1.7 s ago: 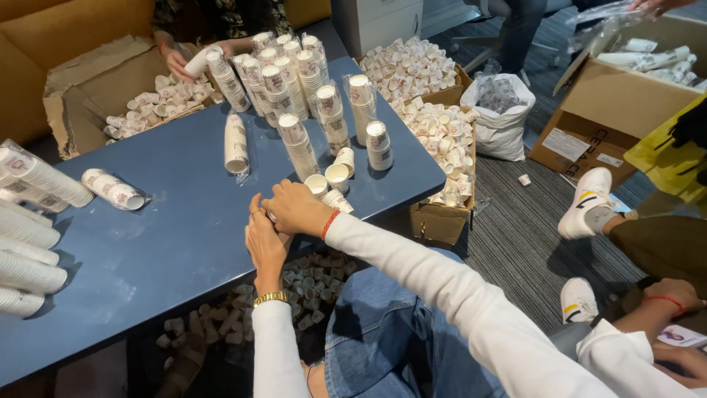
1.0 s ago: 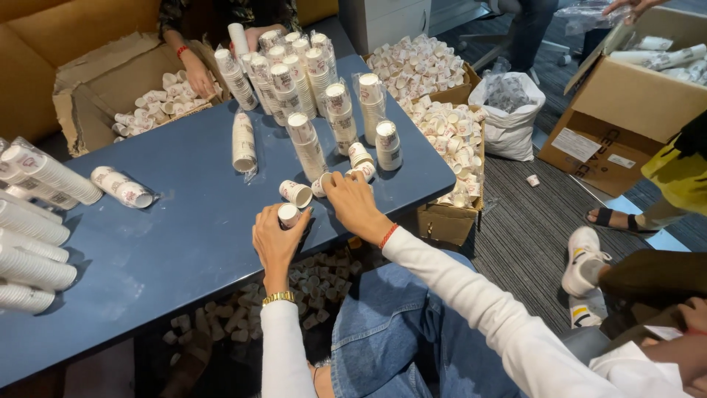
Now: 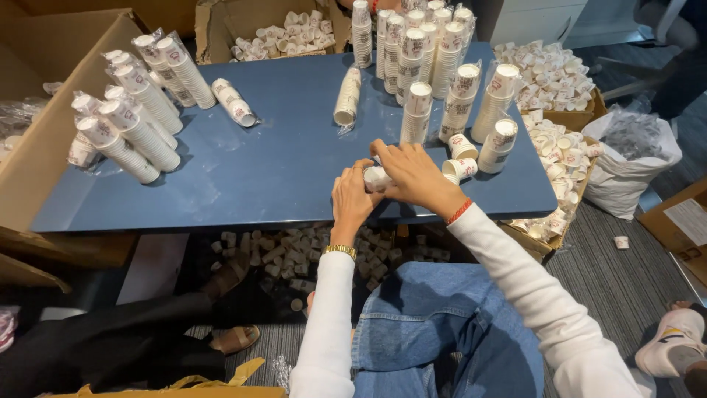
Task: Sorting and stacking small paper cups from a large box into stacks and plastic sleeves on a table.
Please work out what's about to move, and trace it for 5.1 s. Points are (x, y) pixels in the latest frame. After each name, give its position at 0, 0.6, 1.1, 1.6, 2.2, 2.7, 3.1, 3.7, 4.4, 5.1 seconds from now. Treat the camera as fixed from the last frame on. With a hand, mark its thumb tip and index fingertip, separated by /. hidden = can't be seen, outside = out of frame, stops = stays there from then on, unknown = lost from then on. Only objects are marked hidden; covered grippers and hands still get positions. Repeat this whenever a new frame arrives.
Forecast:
growing stack of upside-down paper cups: (374, 184) (369, 181) (374, 189) (374, 189) (374, 189) (374, 189) (374, 189) (374, 189) (375, 178) (375, 168)
white paper cup with red print: (499, 158) (499, 158) (369, 142) (387, 146) (399, 168) (392, 164) (400, 146) (396, 157) (392, 151) (406, 142)
white paper cup with red print: hidden hidden (360, 140) (306, 165) (369, 177) (369, 165) (352, 173) (374, 157) (367, 167) (374, 162)
left hand: (387, 190)/(371, 162) (393, 181)/(366, 163) (342, 156)/(348, 153) (297, 164)/(308, 155) (376, 174)/(362, 162) (361, 164)/(367, 160) (347, 167)/(344, 160) (363, 156)/(358, 145) (370, 159)/(359, 145) (387, 168)/(366, 153)
right hand: (389, 185)/(376, 156) (372, 154)/(365, 138) (366, 153)/(372, 128) (375, 155)/(383, 133) (386, 169)/(398, 150) (382, 163)/(387, 146) (393, 150)/(406, 134) (385, 160)/(388, 147) (391, 153)/(398, 138) (395, 152)/(400, 143)

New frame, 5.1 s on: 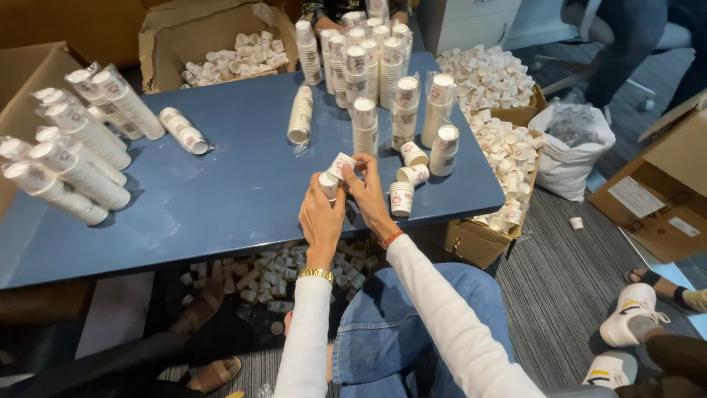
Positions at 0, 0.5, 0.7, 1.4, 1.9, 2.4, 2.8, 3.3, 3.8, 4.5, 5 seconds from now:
growing stack of upside-down paper cups: (328, 188) (332, 187) (338, 185) (339, 183) (342, 192) (342, 192) (342, 192) (342, 192) (342, 192) (353, 186) (347, 192)
white paper cup with red print: (341, 166) (332, 179) (337, 178) hidden hidden hidden hidden hidden hidden hidden hidden
short stack of nested paper cups: (401, 199) (401, 199) (401, 199) (408, 193) (384, 178) (388, 178) (390, 183) (380, 178) (385, 188) (384, 184) (348, 162)
left hand: (342, 185)/(319, 173) (341, 194)/(317, 171) (351, 190)/(315, 166) (356, 184)/(332, 180) (341, 187)/(323, 173) (363, 190)/(367, 159) (376, 200)/(379, 166) (363, 197)/(360, 161) (351, 193)/(353, 161) (361, 193)/(345, 175) (354, 198)/(336, 169)
right hand: (347, 169)/(352, 159) (328, 190)/(334, 172) (331, 189)/(338, 172) (397, 200)/(413, 179) (382, 182)/(389, 163) (395, 175)/(383, 164) (394, 175)/(380, 173) (397, 173)/(386, 164) (381, 186)/(374, 173) (368, 191)/(370, 171) (332, 180)/(343, 143)

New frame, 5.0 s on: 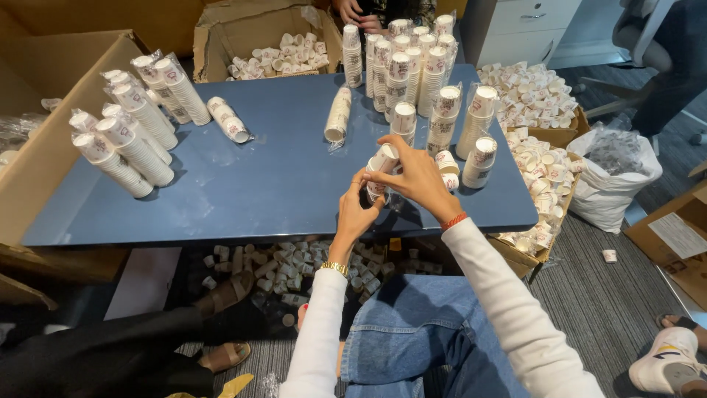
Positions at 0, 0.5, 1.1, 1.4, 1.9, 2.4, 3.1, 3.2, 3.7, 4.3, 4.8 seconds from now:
short stack of nested paper cups: (383, 159) (387, 163) (373, 157) (363, 174) (343, 173) (365, 157) hidden hidden hidden hidden hidden
few nested paper cups with red print: (449, 181) (449, 181) (449, 181) (449, 181) (449, 181) (449, 181) (430, 191) (420, 197) (407, 192) (329, 164) (345, 161)
left hand: (382, 197)/(368, 166) (387, 195)/(365, 161) (383, 194)/(353, 161) (369, 191)/(346, 168) (356, 182)/(333, 170) (371, 191)/(341, 167) (387, 198)/(372, 179) (385, 199)/(370, 178) (377, 202)/(365, 193) (309, 172)/(319, 170) (326, 165)/(338, 164)
right hand: (366, 175)/(381, 141) (370, 176)/(380, 144) (363, 164)/(370, 136) (351, 187)/(360, 159) (370, 188)/(375, 158) (355, 167)/(355, 144) (418, 197)/(438, 169) (417, 200)/(427, 178) (404, 205)/(411, 176) (387, 171)/(397, 144) (367, 195)/(371, 168)

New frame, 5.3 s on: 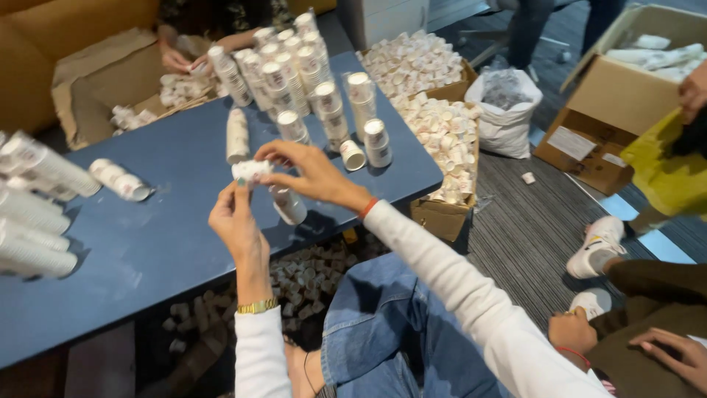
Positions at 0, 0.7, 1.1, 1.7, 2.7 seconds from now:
few nested paper cups with red print: (252, 171) (255, 187) (256, 188) hidden hidden
few nested paper cups with red print: (352, 155) (352, 155) (352, 155) (357, 145) (316, 171)
left hand: (240, 182)/(242, 179) (241, 184)/(253, 182) (252, 189)/(254, 180) (305, 206)/(278, 191) (239, 176)/(230, 168)
right hand: (261, 181)/(256, 156) (250, 201)/(235, 169) (256, 188)/(257, 180) (339, 159)/(348, 127) (324, 181)/(327, 160)

